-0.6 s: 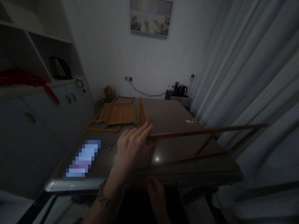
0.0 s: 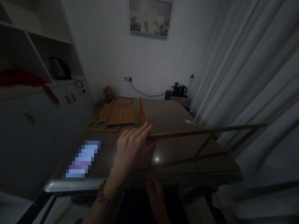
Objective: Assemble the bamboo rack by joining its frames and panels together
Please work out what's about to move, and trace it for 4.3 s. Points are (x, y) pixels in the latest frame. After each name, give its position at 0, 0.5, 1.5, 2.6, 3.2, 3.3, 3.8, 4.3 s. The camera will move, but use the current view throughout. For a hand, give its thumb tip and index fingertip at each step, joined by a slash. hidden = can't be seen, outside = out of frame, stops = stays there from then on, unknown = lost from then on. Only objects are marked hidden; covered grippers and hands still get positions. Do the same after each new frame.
right hand: (146, 179)/(143, 179) (146, 183)/(143, 175) (148, 178)/(148, 171) (154, 177)/(146, 178) (148, 182)/(145, 175) (148, 183)/(145, 176) (150, 179)/(147, 173) (149, 179)/(147, 173)

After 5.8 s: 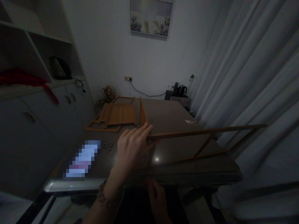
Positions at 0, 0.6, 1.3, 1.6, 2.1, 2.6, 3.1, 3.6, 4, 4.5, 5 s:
right hand: (150, 182)/(144, 187) (148, 182)/(146, 177) (150, 178)/(152, 171) (149, 181)/(147, 177) (149, 179)/(147, 179) (145, 184)/(139, 180) (147, 182)/(145, 173) (146, 183)/(146, 180) (149, 180)/(148, 179) (148, 180)/(148, 176) (150, 181)/(152, 173)

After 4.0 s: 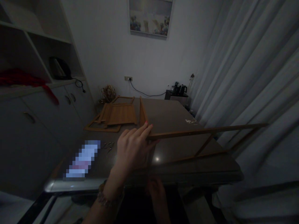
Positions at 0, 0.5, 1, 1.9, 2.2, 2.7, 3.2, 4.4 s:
right hand: (149, 180)/(148, 179) (148, 180)/(149, 176) (150, 181)/(152, 173) (153, 183)/(155, 176) (153, 182)/(152, 176) (145, 182)/(144, 181) (152, 178)/(150, 175) (158, 177)/(152, 180)

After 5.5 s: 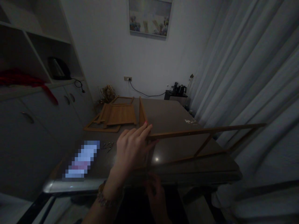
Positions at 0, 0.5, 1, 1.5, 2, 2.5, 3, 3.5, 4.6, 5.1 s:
right hand: (147, 182)/(148, 175) (146, 181)/(150, 173) (149, 182)/(148, 174) (150, 178)/(146, 175) (148, 182)/(143, 177) (148, 187)/(142, 175) (144, 188)/(140, 182) (151, 181)/(147, 173) (145, 182)/(143, 182) (145, 187)/(142, 182)

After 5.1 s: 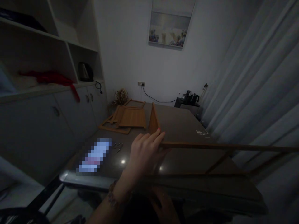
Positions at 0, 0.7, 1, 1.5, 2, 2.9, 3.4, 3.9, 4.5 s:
right hand: (151, 197)/(148, 191) (156, 195)/(150, 186) (152, 197)/(147, 192) (153, 191)/(148, 183) (149, 195)/(147, 187) (155, 193)/(152, 184) (155, 194)/(151, 190) (154, 191)/(151, 184) (151, 196)/(149, 187)

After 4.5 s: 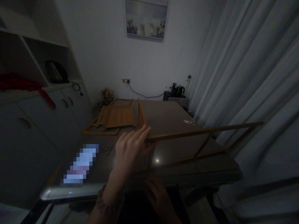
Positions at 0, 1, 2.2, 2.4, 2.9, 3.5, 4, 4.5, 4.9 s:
right hand: (146, 190)/(143, 182) (153, 185)/(146, 176) (147, 183)/(142, 175) (149, 182)/(148, 173) (149, 180)/(149, 188) (149, 179)/(145, 176) (144, 187)/(142, 182) (153, 181)/(149, 174) (148, 184)/(144, 179)

